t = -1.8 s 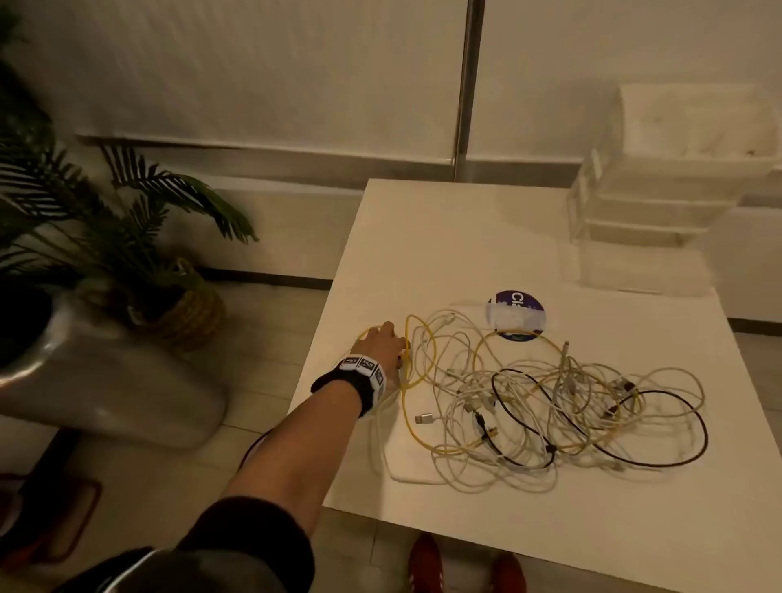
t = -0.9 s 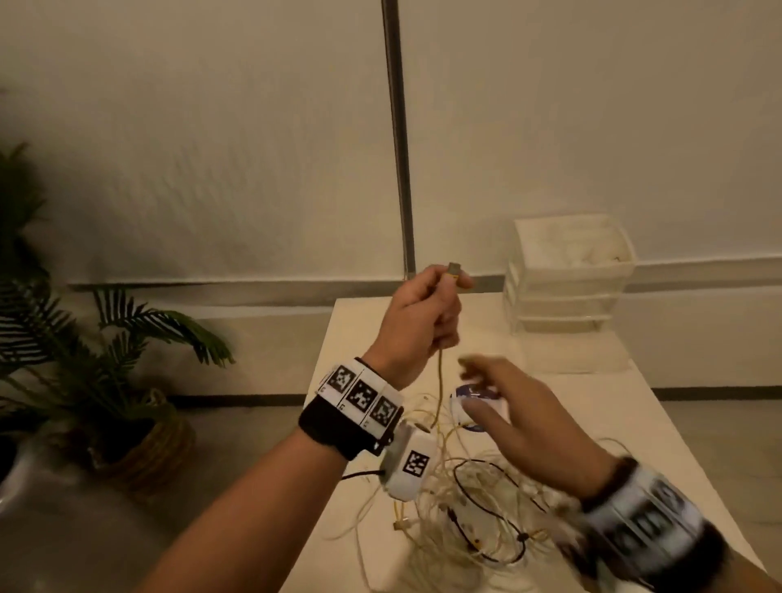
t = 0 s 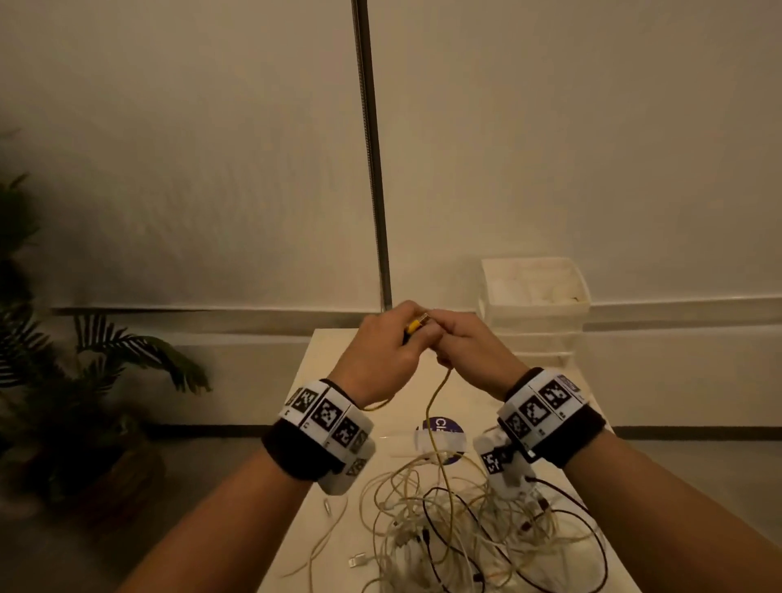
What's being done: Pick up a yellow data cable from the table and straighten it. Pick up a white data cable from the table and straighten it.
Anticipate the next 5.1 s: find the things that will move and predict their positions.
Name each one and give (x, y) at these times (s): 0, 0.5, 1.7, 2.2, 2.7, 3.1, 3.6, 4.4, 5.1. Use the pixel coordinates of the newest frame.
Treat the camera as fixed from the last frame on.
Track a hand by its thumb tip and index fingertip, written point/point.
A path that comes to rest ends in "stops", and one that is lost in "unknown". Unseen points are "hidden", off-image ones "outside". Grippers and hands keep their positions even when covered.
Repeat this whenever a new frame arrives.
yellow data cable: (433, 406) (384, 262) (406, 331) (256, 522) outside outside (265, 573) (449, 495) outside
white data cable: (376, 560) (376, 560) (376, 560) (376, 560) (376, 560) (362, 562) (398, 516) (465, 373) (493, 398)
left hand: (435, 324)/(433, 326) (313, 133)/(317, 151) (352, 280)/(343, 288) (260, 339)/(260, 365) (266, 454)/(225, 494) (262, 459)/(242, 507) (290, 429)/(284, 466) (452, 326)/(469, 348) (503, 401)/(491, 429)
right hand: (427, 330)/(414, 342) (443, 366)/(439, 391) (479, 408)/(463, 435) unknown

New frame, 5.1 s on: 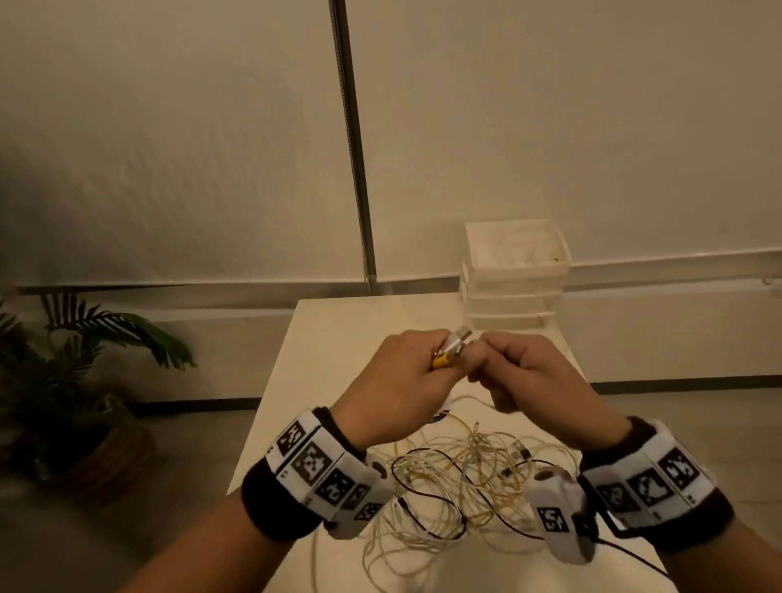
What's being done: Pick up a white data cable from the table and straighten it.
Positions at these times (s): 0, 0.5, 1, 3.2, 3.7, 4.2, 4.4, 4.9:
yellow data cable: (314, 556) (297, 529) (377, 535) hidden (255, 509) (244, 482) (258, 471) (310, 441)
white data cable: (477, 348) (427, 329) (441, 335) hidden (282, 515) (271, 475) (281, 479) (332, 442)
white data cable: hidden hidden hidden (370, 423) (368, 426) (370, 425) (386, 404) (408, 381)
left hand: (486, 350)/(474, 377) (358, 259)/(366, 241) (398, 285)/(418, 297) unknown
right hand: (469, 345)/(476, 383) (481, 374)/(475, 406) (443, 349)/(429, 375) unknown

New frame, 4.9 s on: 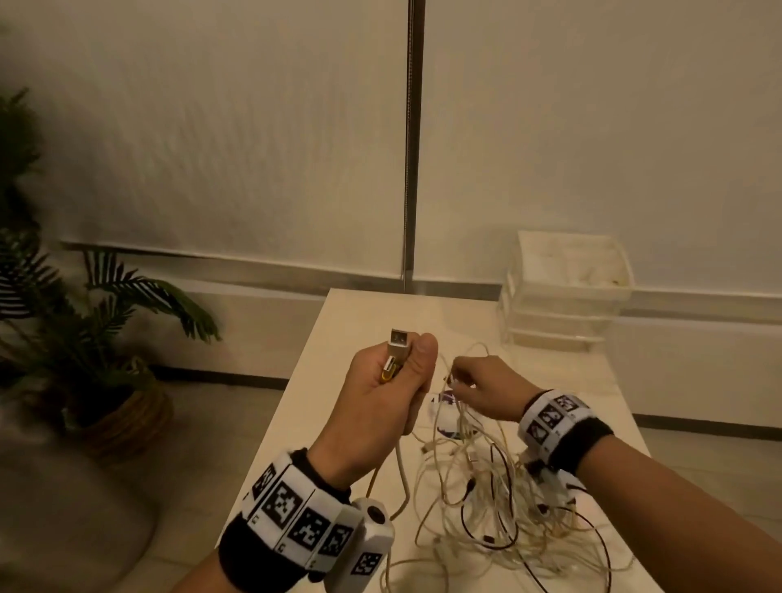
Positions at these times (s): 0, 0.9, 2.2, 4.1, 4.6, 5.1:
yellow data cable: (373, 481) (423, 455) (415, 584) (420, 567) outside outside
white data cable: (403, 489) (444, 469) (433, 566) (438, 554) outside outside
white data cable: (450, 397) (486, 386) (495, 352) (487, 366) (348, 537) outside
left hand: (429, 340)/(418, 394) (489, 323)/(495, 334) (448, 319)/(470, 332) (449, 295)/(450, 318) (388, 377)/(382, 401) (448, 429)/(468, 503)
right hand: (454, 387)/(462, 392) (482, 338)/(479, 334) (502, 388)/(488, 407) (528, 424)/(508, 456) unknown

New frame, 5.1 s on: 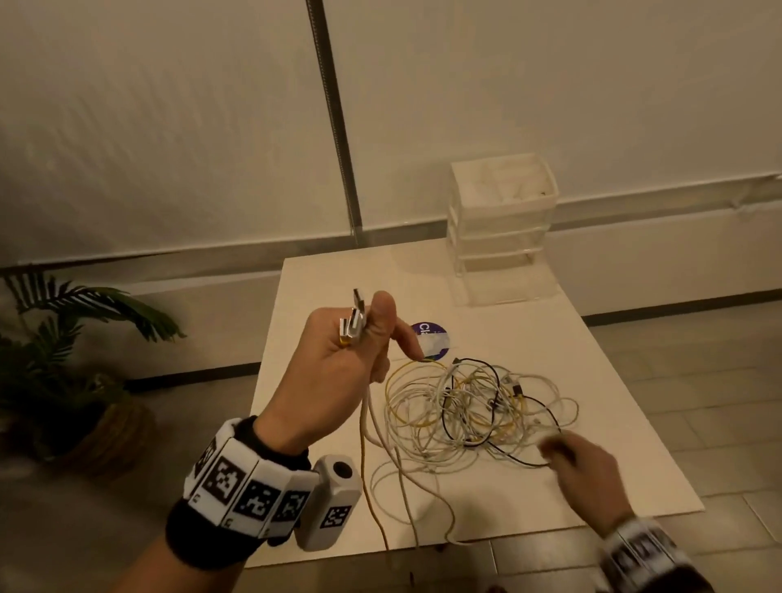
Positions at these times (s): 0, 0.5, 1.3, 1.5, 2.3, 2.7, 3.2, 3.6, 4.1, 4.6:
yellow data cable: (365, 483) (332, 459) (380, 465) (393, 451) (386, 463) (382, 489) (383, 484) (383, 473) (368, 426) (367, 408)
white data cable: (401, 477) (359, 486) (397, 428) (406, 419) (397, 440) hidden hidden hidden (379, 386) (376, 374)
white data cable: (428, 489) (382, 494) (419, 447) (430, 436) (421, 449) (422, 478) (418, 474) (411, 471) (390, 404) (393, 390)
white data cable: (464, 410) (454, 404) (485, 386) (484, 378) (479, 350) (469, 342) (463, 340) (456, 323) (389, 322) (362, 290)
left hand: (387, 290)/(420, 354) (373, 317)/(396, 373) (411, 279)/(427, 330) (420, 272)/(433, 325) (446, 301)/(432, 337) (440, 341)/(424, 362) (432, 356)/(418, 363) (436, 357)/(420, 365) (377, 261)/(386, 274) (357, 256)/(369, 270)
right hand: (550, 459)/(533, 455) (457, 422)/(454, 420) (480, 401)/(482, 394) (471, 381)/(476, 384) (452, 384)/(454, 388) (445, 361)/(439, 360) (461, 329)/(447, 344) (454, 312)/(444, 320) (474, 305)/(500, 312) (378, 340)/(384, 358)

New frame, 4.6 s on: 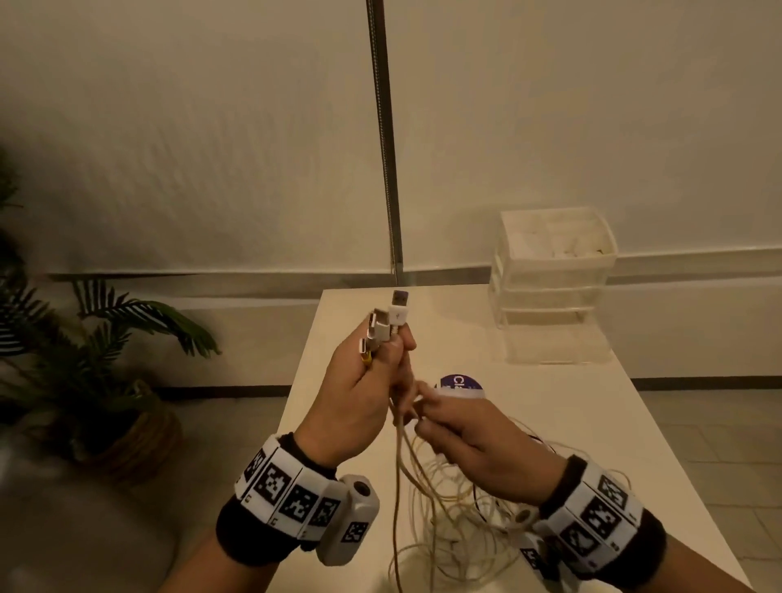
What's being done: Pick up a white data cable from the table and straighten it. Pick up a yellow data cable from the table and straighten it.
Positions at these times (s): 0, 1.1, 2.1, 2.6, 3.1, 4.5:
yellow data cable: (396, 514) (335, 545) (385, 568) outside outside (376, 534)
white data cable: (409, 471) (353, 522) (398, 537) (370, 577) outside (392, 539)
white data cable: (428, 495) (377, 499) (420, 524) (389, 576) outside (407, 551)
white data cable: (415, 446) (433, 318) (453, 355) (430, 471) outside (422, 575)
pale yellow data cable: hidden (441, 527) (441, 527) (441, 527) (441, 527) (483, 421)
left hand: (401, 333)/(411, 346) (336, 290)/(335, 300) (389, 333)/(408, 334) unknown
right hand: (414, 421)/(418, 441) (528, 392)/(540, 425) (495, 399)/(494, 427) unknown

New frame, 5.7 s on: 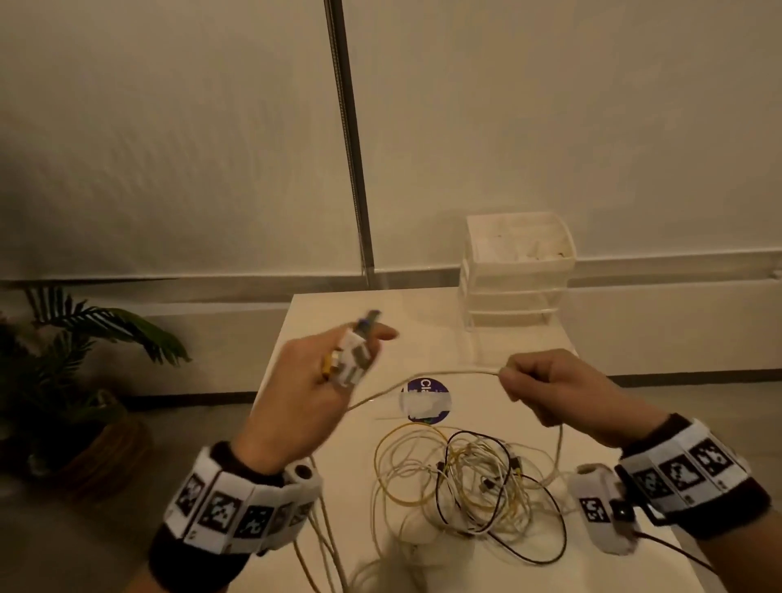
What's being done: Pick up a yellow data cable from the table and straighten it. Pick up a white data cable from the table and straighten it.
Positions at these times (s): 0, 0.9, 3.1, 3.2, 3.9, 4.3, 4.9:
yellow data cable: (301, 556) outside hidden hidden outside (332, 513) (373, 506)
white data cable: (320, 544) (370, 584) hidden hidden outside (342, 521) (386, 505)
white data cable: (334, 544) (378, 591) hidden hidden outside (347, 560) (397, 520)
white data cable: (328, 526) (375, 578) hidden hidden outside outside (402, 565)
pale yellow data cable: (440, 372) (446, 361) hidden hidden outside outside outside
white data cable: (409, 538) (409, 538) (409, 538) (409, 538) (426, 561) (488, 500) (421, 429)
left hand: (372, 341)/(396, 334) (418, 389)/(448, 378) unknown
right hand: (497, 374)/(520, 405) (438, 373)/(437, 413) unknown

